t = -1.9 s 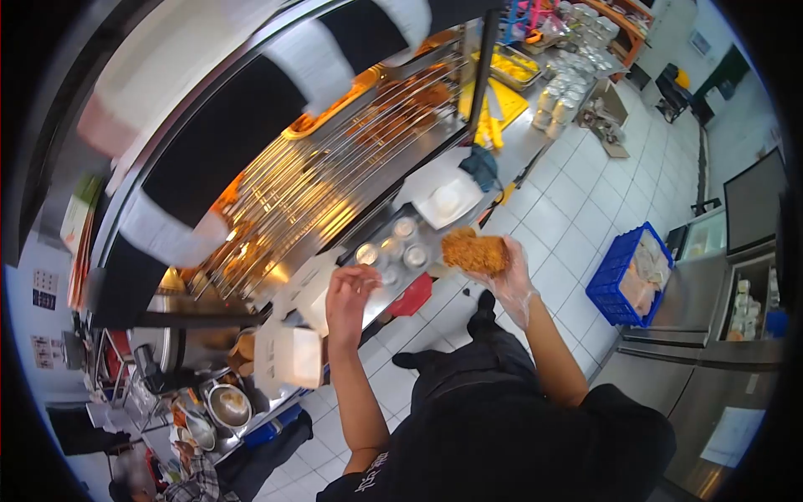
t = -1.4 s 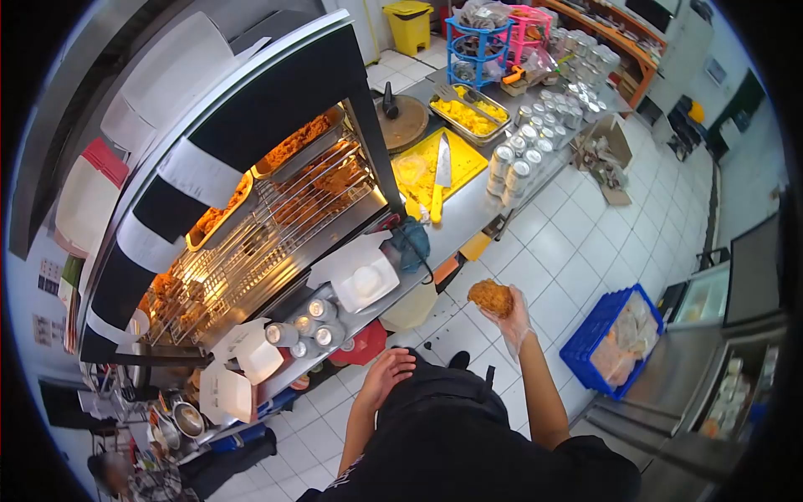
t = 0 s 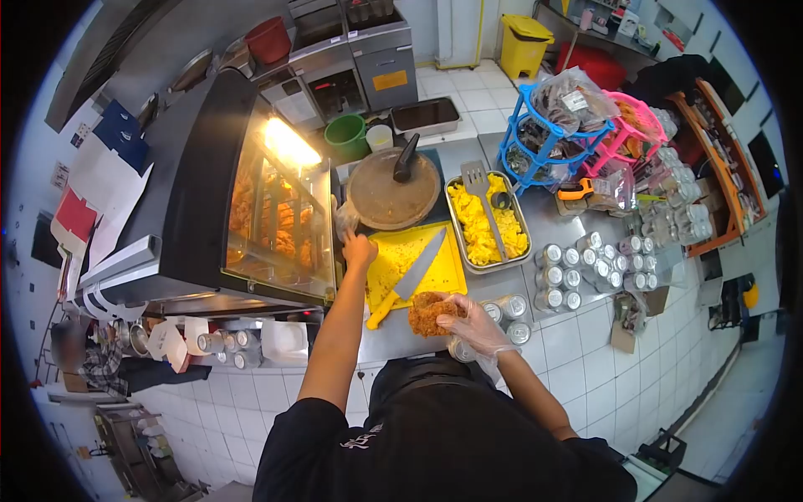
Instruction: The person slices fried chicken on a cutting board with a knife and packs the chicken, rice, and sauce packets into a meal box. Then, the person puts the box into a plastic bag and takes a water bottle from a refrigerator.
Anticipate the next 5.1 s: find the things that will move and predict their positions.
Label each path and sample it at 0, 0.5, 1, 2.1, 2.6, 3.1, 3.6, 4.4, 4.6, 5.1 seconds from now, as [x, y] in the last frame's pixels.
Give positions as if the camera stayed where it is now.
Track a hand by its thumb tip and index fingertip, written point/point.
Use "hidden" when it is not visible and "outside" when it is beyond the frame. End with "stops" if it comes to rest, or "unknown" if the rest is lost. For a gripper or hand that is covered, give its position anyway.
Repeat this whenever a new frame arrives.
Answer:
fried chicken piece: [433, 316] [387, 271] [386, 272] [399, 268] [380, 267] [383, 272] [376, 271] [384, 289] [385, 291] [395, 289]
fried chicken piece: [430, 304] [403, 282] [385, 268] [399, 260] [383, 262] [383, 265] [381, 254] [384, 266] [385, 268] [394, 266]
yellow-handled knife: [406, 281] [406, 281] [406, 281] [406, 281] [406, 281] [408, 282] [410, 284] [410, 284] [410, 284] [425, 282]
stack of silver-lidded cans: [492, 326] [492, 326] [492, 326] [520, 296] [507, 299] stops
left hand: [375, 244]/[363, 237] [385, 334]/[390, 328] [433, 330]/[445, 342] [491, 286]/[519, 300] [359, 392]/[374, 376] [344, 404]/[358, 381] [346, 392]/[358, 387] [342, 387]/[347, 384] [354, 391]/[356, 386] [341, 386]/[341, 383]
right hand: [439, 320]/[439, 304] [392, 277]/[391, 272] [404, 278]/[393, 274] [511, 343]/[509, 335] [378, 290]/[382, 290] [393, 308]/[397, 305] [387, 280]/[386, 272] [387, 301]/[374, 269] [387, 294]/[374, 267] [416, 310]/[419, 301]

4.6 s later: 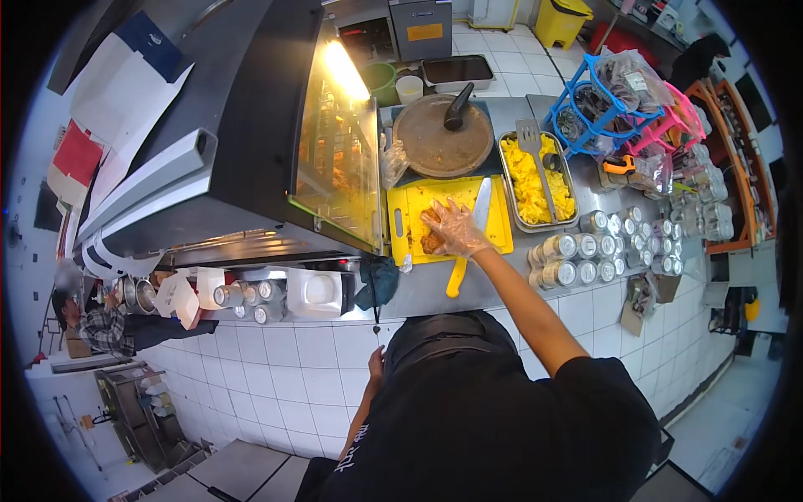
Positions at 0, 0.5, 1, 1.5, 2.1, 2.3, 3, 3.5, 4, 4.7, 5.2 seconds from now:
yellow-handled knife: [470, 236] [478, 235] [444, 248] [444, 250] [446, 245] [446, 248] [448, 244] [455, 246] [453, 243] [462, 239] [461, 241]
left hand: [381, 348]/[383, 342] [371, 342]/[369, 339] [477, 302]/[485, 299] [478, 278]/[482, 278] [482, 273]/[484, 272] [481, 264]/[482, 265] [484, 259]/[485, 260] [491, 272]/[492, 272] [485, 264]/[486, 265] [498, 275]/[500, 275] [493, 275]/[493, 276]
right hand: [437, 245]/[426, 214] [463, 264]/[467, 255] [441, 303]/[446, 302] [444, 290]/[446, 298] [447, 286]/[450, 296] [451, 280]/[452, 293] [452, 283]/[457, 291] [457, 288]/[461, 296] [456, 281]/[458, 291] [462, 286]/[466, 295] [459, 286]/[461, 297]

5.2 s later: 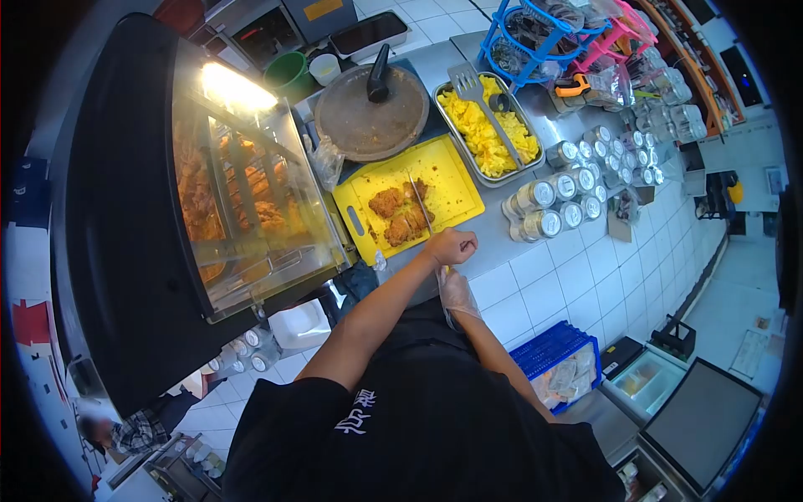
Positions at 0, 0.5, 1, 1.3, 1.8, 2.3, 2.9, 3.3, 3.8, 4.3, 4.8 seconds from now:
yellow-handled knife: [427, 220] [425, 221] [426, 220] [401, 231] [400, 228] [399, 223] [400, 230] [396, 236] stops
left hand: [472, 247]/[473, 248] [470, 225]/[471, 225] [476, 232]/[477, 232] [453, 245]/[456, 244] [448, 239]/[451, 238] [444, 227]/[446, 228] [442, 231]/[444, 231] [444, 239]/[445, 238] [437, 235]/[438, 235] [433, 225]/[434, 225] [433, 219]/[434, 219]
right hand: [440, 267]/[446, 275] [445, 262]/[450, 272] [450, 261]/[456, 275] [429, 276]/[433, 281] [427, 272]/[430, 277] [426, 264]/[432, 274] [424, 266]/[431, 271] [425, 272]/[434, 275] [420, 271]/[429, 274] [421, 263]/[432, 272] [422, 254]/[432, 270]

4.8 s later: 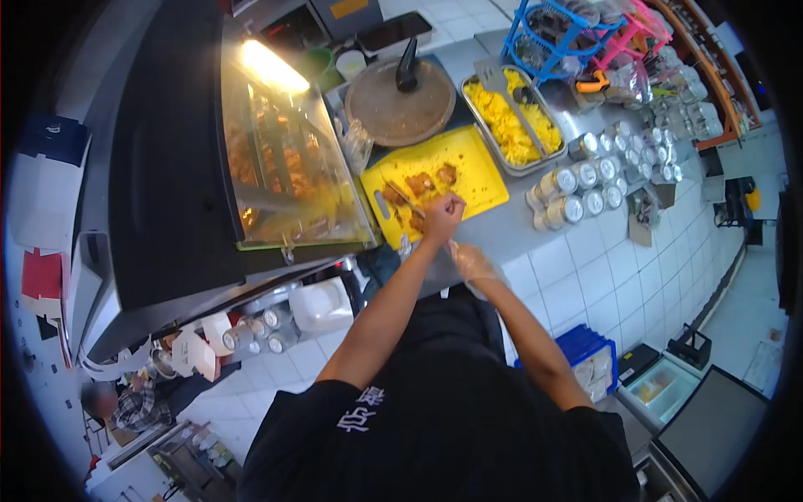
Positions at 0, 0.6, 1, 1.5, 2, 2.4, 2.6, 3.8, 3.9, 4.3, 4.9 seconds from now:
fried chicken piece: [427, 211] [427, 211] [427, 211] [427, 211] [427, 211] [427, 211] [427, 211] [426, 217] [427, 213] [424, 222] [428, 227]
yellow-handled knife: [420, 213] [421, 215] [425, 213] [431, 220] [467, 179] [481, 177] [482, 176] [489, 177] stops
left hand: [459, 202]/[460, 203] [465, 213]/[465, 214] [465, 213]/[467, 214] [460, 305]/[468, 306] [421, 317]/[420, 301] [427, 320]/[424, 302] [431, 321]/[427, 304] [401, 344]/[401, 329] [383, 354]/[382, 339] [345, 370]/[345, 356] [329, 360]/[327, 347]
right hand: [447, 237]/[457, 255] [447, 250]/[458, 260] [451, 250]/[458, 258] [455, 249]/[460, 260] [487, 216]/[499, 219] [504, 211]/[514, 209] [508, 213]/[515, 211] [410, 231]/[417, 196] [409, 229]/[416, 198] [404, 241]/[409, 211] [417, 246]/[418, 224]

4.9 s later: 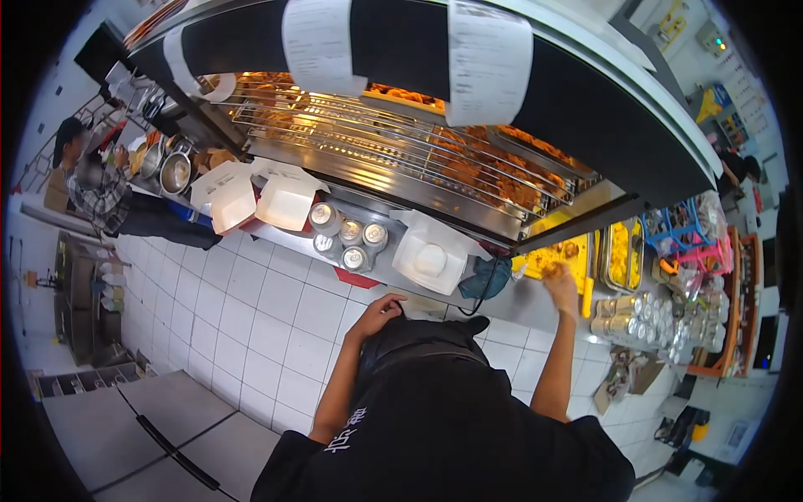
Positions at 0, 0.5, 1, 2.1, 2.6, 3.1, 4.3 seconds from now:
fried chicken piece: [553, 272] [403, 252] [408, 258] stops
fried chicken piece: [563, 251] [563, 251] [563, 251] [563, 251] [558, 240] [550, 235] [551, 233]
left hand: [399, 311]/[406, 299] [396, 279]/[390, 261] [394, 278]/[394, 263] [386, 314]/[382, 304] [417, 317]/[415, 310] [408, 322]/[408, 313] [409, 322]/[407, 312]
right hand: [544, 277]/[555, 264] [395, 266]/[400, 250] [404, 272]/[403, 266] [552, 267]/[560, 256] [554, 231]/[569, 228] [547, 232]/[553, 229] [545, 244]/[544, 232]

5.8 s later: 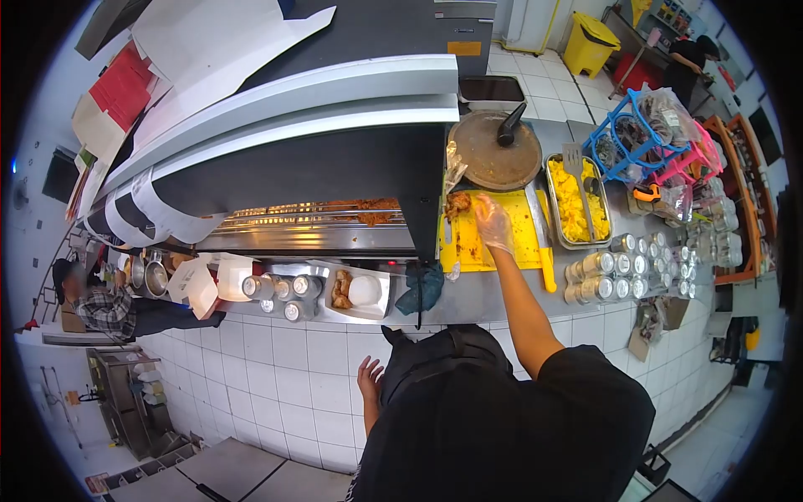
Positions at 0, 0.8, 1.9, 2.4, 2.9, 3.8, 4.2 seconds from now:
fried chicken piece: [341, 289] [341, 289] [341, 289] [341, 289] [341, 289] [416, 309] [454, 319]
white paper meal box with rice: [359, 291] [359, 291] [359, 291] [359, 291] [362, 288] [363, 280] [474, 321]
white paper order receipt: [173, 213] [173, 213] [173, 213] [173, 213] [173, 213] [308, 369] [360, 369]
left hand: [368, 365]/[369, 355] [373, 393]/[374, 385] [351, 357]/[353, 349] [317, 348]/[324, 337] [238, 303]/[252, 289] [290, 378]/[299, 377] [360, 366]/[372, 349]
right hand: [476, 207]/[478, 197] [449, 210]/[450, 199] [493, 237]/[495, 237] [424, 296]/[429, 292] [389, 290]/[399, 284] [410, 308]/[412, 293] [507, 329]/[510, 314]

